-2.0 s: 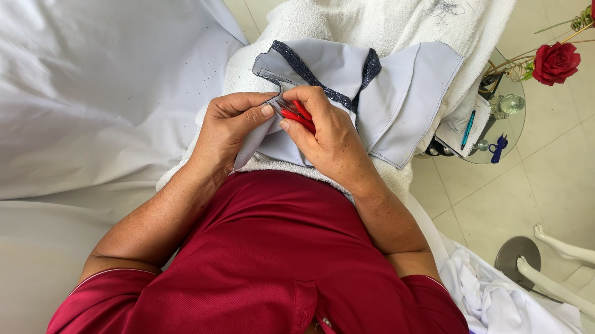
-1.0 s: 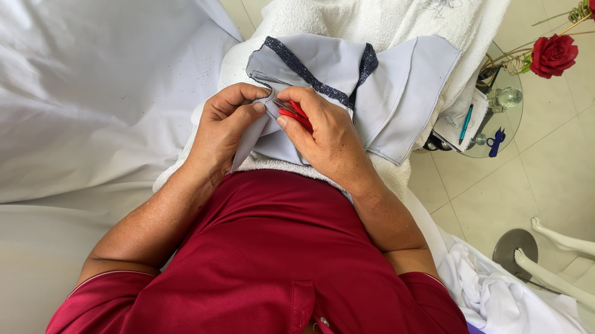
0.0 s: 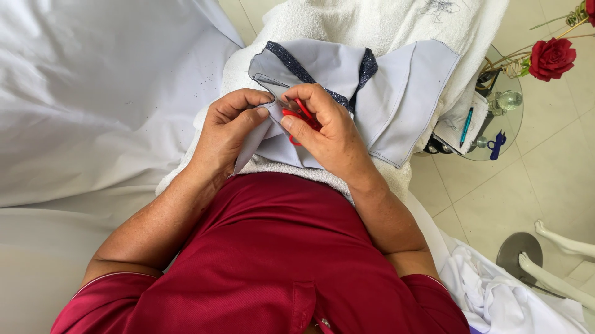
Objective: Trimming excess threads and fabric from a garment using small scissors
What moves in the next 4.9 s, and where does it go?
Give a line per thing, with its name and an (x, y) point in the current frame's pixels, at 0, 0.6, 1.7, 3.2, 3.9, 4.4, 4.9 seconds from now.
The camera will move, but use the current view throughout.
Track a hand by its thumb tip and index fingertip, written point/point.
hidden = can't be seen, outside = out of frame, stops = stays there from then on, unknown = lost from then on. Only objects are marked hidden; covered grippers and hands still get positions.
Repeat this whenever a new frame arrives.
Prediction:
left hand: (268, 110)/(271, 104) (267, 110)/(271, 105) (272, 108)/(274, 99) (278, 113)/(282, 110) (271, 114)/(276, 100) stops

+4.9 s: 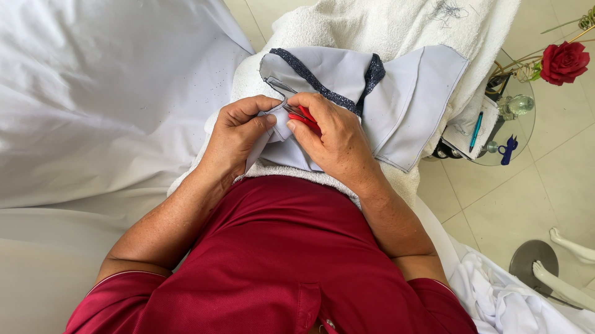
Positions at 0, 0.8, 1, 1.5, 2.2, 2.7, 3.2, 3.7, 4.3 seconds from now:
small red thread scissors: (300, 116) (301, 116) (302, 118) (306, 121) (315, 121) (317, 111) (336, 105) (321, 98) (308, 104)
light grey garment with sparkly navy trim: (355, 102) (356, 102) (357, 103) (358, 100) (365, 101) (367, 96) (365, 103) (360, 93) (359, 96)
left hand: (279, 120)/(284, 105) (282, 121)/(286, 107) (282, 123)/(287, 109) (283, 121)/(290, 109) (285, 119)/(294, 109) (276, 114)/(288, 105) (285, 118)/(296, 107) (281, 111)/(288, 91) (279, 110)/(287, 91)
right hand: (292, 119)/(289, 102) (293, 119)/(289, 103) (294, 122)/(290, 101) (296, 122)/(294, 99) (305, 119)/(302, 93) (307, 113)/(302, 91) (328, 108)/(331, 80) (311, 105)/(311, 78) (298, 107)/(297, 86)

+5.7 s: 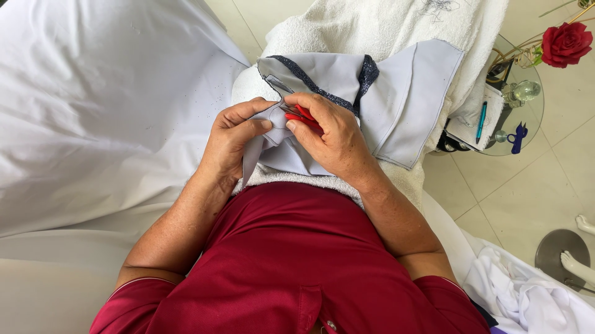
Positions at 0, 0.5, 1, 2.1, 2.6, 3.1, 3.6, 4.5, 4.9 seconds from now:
small red thread scissors: (298, 115) (292, 115) (318, 128) (316, 116) (322, 110) hidden hidden (354, 94) (351, 94)
light grey garment with sparkly navy trim: (351, 102) (348, 102) (346, 99) (349, 95) (350, 98) (351, 117) (359, 108) (343, 117) (333, 112)
left hand: (273, 125)/(279, 107) (274, 127)/(281, 110) (273, 121)/(278, 102) (268, 116)/(270, 96) (268, 115)/(272, 97) (258, 117)/(261, 99) (267, 115)/(271, 95) (285, 121)/(295, 112) (285, 121)/(297, 108)
right hand: (290, 120)/(286, 101) (285, 118)/(279, 85) (294, 120)/(296, 113) (298, 110)/(293, 96) (302, 108)/(299, 112) unknown

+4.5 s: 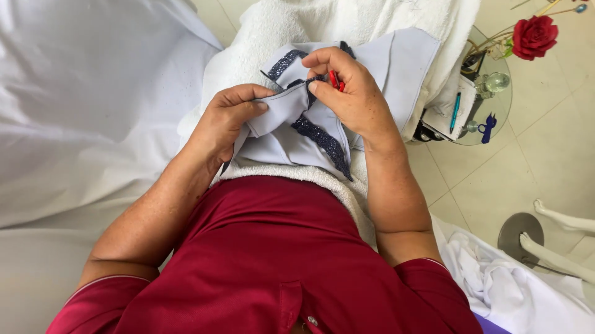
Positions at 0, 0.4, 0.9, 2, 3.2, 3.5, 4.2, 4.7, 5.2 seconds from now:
small red thread scissors: (337, 81) (335, 80) (293, 106) (292, 106) (291, 106) (293, 106) (293, 107) (293, 106) (298, 108)
light grey garment with sparkly navy trim: (325, 104) (315, 99) (328, 92) stops
right hand: (314, 85)/(305, 64) (317, 88)/(320, 57) (285, 108)/(282, 89) (284, 106)/(285, 90) (285, 107)/(283, 88) (285, 107)/(285, 87) (285, 106)/(283, 91) (285, 107)/(284, 91) (290, 107)/(288, 92)

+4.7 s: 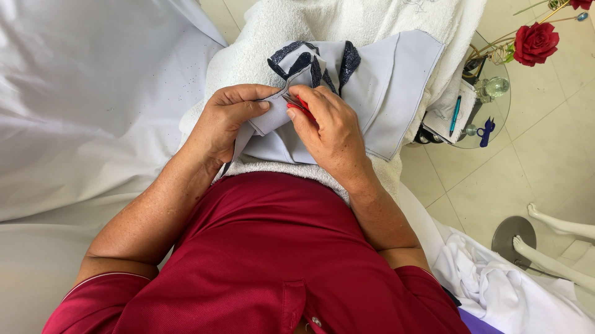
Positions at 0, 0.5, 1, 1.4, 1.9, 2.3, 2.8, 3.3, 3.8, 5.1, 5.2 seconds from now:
small red thread scissors: (297, 106) (303, 108) (301, 108) (300, 108) (302, 111) (302, 109) (305, 123) (315, 100) (313, 91) (356, 93) (368, 85)
light grey garment with sparkly navy trim: (335, 91) (335, 91) (336, 92) (336, 92) (336, 91) (335, 92) (334, 93) (338, 97) (340, 97) (337, 105) (338, 105)
left hand: (270, 107)/(279, 92) (270, 108)/(280, 92) (267, 109)/(275, 93) (266, 110)/(275, 94) (267, 110)/(277, 95) (271, 112)/(279, 97) (270, 112)/(279, 98) (261, 112)/(277, 110) (261, 119)/(273, 100) (286, 108)/(294, 104) (284, 108)/(293, 101)
right hand: (289, 106)/(289, 90) (294, 106)/(293, 91) (293, 107)/(292, 92) (293, 106)/(292, 92) (293, 109)/(294, 88) (293, 112)/(296, 90) (295, 116)/(294, 91) (301, 106)/(278, 66) (293, 97)/(285, 68) (340, 90)/(345, 67) (350, 81)/(363, 58)

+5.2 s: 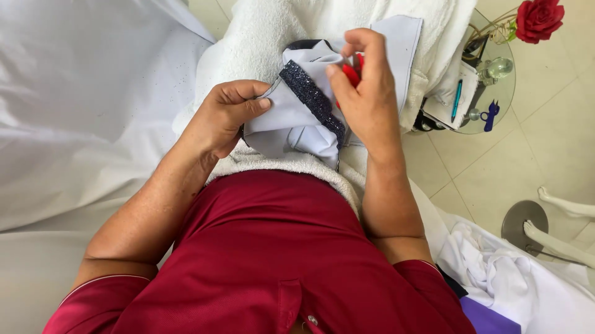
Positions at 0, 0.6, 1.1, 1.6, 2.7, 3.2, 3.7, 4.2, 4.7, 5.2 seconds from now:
small red thread scissors: (351, 72) (295, 101) (303, 101) (297, 101) (298, 101) (293, 100) (301, 93) (299, 124) (390, 45) hidden
light grey garment with sparkly navy trim: (324, 96) (322, 83) (322, 83) (322, 83) (324, 82) (323, 83) (322, 83) (322, 84) (321, 98) (326, 101)
left hand: (270, 103)/(279, 96) (272, 109)/(282, 90) (271, 111)/(285, 90) (272, 111)/(286, 91) (273, 111)/(288, 93) (275, 108)/(289, 93) (274, 103)/(288, 88) (277, 102)/(292, 86) (270, 100)/(285, 90) (253, 108)/(262, 88)
right hand: (332, 70)/(343, 45) (286, 105)/(282, 80) (293, 110)/(288, 83) (288, 105)/(289, 83) (288, 105)/(290, 83) (283, 101)/(285, 79) (290, 96)/(292, 73) (285, 106)/(281, 114) (370, 30)/(374, 41) (413, 20)/(428, 22)

